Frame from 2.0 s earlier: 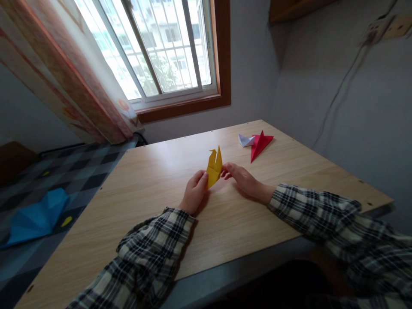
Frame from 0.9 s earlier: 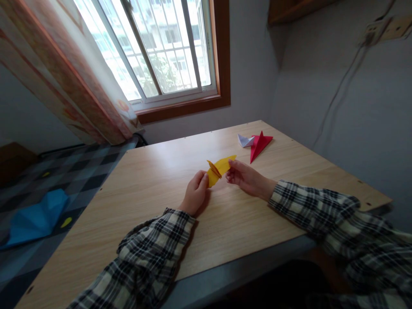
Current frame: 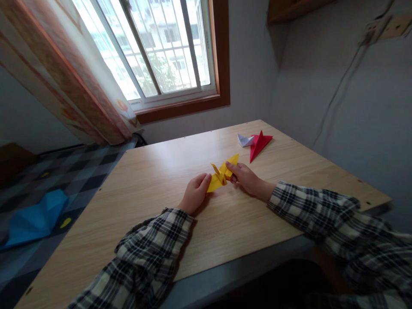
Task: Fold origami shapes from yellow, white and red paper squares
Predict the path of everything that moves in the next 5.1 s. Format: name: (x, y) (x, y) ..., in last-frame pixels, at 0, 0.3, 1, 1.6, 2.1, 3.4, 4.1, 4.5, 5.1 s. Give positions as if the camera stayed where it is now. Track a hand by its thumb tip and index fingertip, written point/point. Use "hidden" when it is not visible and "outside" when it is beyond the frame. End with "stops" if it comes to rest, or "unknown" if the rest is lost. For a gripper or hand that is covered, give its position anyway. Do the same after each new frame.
yellow origami crane: (221, 176) (221, 176) (221, 173) (221, 171) (221, 172) (221, 170) (221, 171) (215, 166) (237, 148)
left hand: (213, 175)/(212, 186) (213, 174)/(213, 185) (210, 172)/(210, 183) (209, 172)/(209, 183) (209, 173)/(209, 184) (209, 174)/(209, 183) (207, 173)/(208, 182) (199, 167)/(200, 174) (194, 167)/(196, 166)
right hand: (225, 162)/(228, 176) (226, 161)/(230, 175) (229, 158)/(231, 175) (229, 157)/(231, 175) (230, 157)/(232, 176) (231, 155)/(234, 174) (233, 153)/(236, 163) (232, 155)/(235, 164) (248, 144)/(248, 143)

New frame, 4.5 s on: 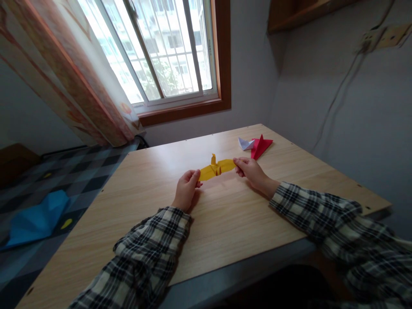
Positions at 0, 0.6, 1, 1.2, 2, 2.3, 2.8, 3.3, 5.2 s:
yellow origami crane: (216, 169) (238, 151) (243, 151) stops
left hand: (200, 170)/(201, 176) (195, 170)/(197, 169) (196, 170)/(198, 169) (196, 170)/(199, 170) (210, 182)/(205, 169) (215, 187)/(208, 173) (216, 187)/(210, 175) (212, 188)/(210, 177) unknown
right hand: (232, 158)/(235, 167) (249, 148)/(249, 146) (257, 146)/(259, 145) (263, 139)/(265, 136) (223, 183)/(219, 170) (222, 186)/(219, 171) (222, 186)/(219, 171) (222, 187)/(219, 173) (248, 157)/(248, 151)

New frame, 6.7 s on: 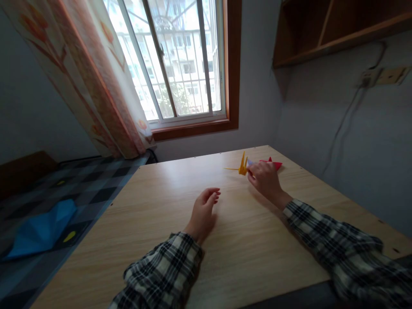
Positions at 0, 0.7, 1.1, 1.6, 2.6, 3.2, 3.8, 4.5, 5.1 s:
yellow origami crane: (243, 167) (220, 190) (215, 188) (219, 194) (222, 196) (223, 196) (223, 196) (218, 191) (220, 191)
left hand: (218, 193)/(219, 190) (225, 201)/(227, 202) (215, 192)/(219, 195) (217, 196)/(221, 195) (219, 197)/(222, 198) (220, 198)/(223, 200) (223, 200)/(226, 201) (221, 199)/(219, 193) (220, 200)/(213, 194)
right hand: (249, 173)/(248, 173) (223, 200)/(219, 201) (235, 189)/(231, 177) (229, 192)/(228, 186) (234, 187)/(234, 189) (234, 185)/(233, 190) (233, 187)/(232, 190) (223, 202)/(223, 201) (224, 203)/(226, 203)

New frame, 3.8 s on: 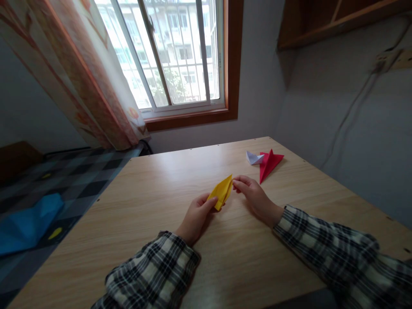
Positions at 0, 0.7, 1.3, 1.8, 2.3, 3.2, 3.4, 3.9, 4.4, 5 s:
yellow origami crane: (221, 192) (216, 187) (218, 187) (220, 186) (218, 186) (217, 187) (217, 188) (217, 188) (215, 201) (218, 204)
left hand: (221, 198)/(224, 198) (218, 196)/(217, 190) (218, 197)/(209, 190) (224, 201)/(220, 195) (220, 198)/(220, 197) (219, 199)/(218, 197) (218, 197)/(219, 199) (213, 191)/(219, 191) (216, 194)/(206, 189) (216, 194)/(212, 190)
right hand: (232, 183)/(231, 186) (221, 199)/(221, 198) (222, 201)/(223, 201) (223, 201)/(224, 200) (223, 195)/(224, 190) (224, 196)/(227, 187) (225, 197)/(223, 185) (225, 195)/(219, 194) (225, 198)/(218, 202) (223, 199)/(221, 182)

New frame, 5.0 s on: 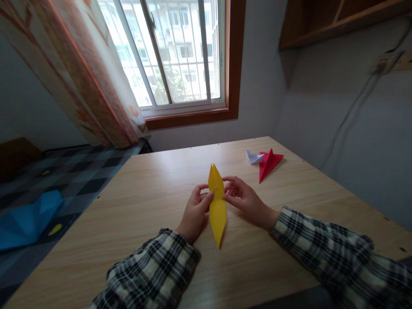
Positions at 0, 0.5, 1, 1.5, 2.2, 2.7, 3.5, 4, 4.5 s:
left hand: (216, 192)/(212, 188) (217, 192)/(213, 188) (216, 193)/(212, 196) (215, 191)/(212, 189) (216, 194)/(212, 188) (218, 195)/(217, 200) (220, 198)/(218, 197) (218, 194)/(216, 197) (220, 197)/(216, 195)
right hand: (222, 197)/(220, 181) (220, 201)/(216, 194) (219, 202)/(217, 199) (219, 204)/(228, 213) (222, 194)/(221, 196) (221, 197)/(219, 197) (223, 195)/(224, 191) (223, 193)/(231, 191) (225, 191)/(221, 190)

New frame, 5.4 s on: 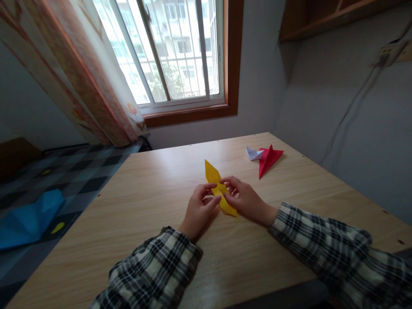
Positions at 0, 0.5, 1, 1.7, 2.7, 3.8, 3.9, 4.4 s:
yellow origami crane: (220, 190) (219, 189) (221, 189) (221, 191) (220, 188) (219, 185) (218, 185) (220, 176)
left hand: (221, 196)/(216, 187) (218, 193)/(213, 184) (221, 198)/(216, 187) (221, 196)/(213, 188) (213, 191)/(211, 184) (214, 194)/(211, 179) (213, 194)/(210, 180) (221, 194)/(219, 178)
right hand: (223, 194)/(219, 184) (226, 190)/(221, 182) (224, 188)/(224, 181) (223, 191)/(224, 189) (223, 187)/(225, 186) stops

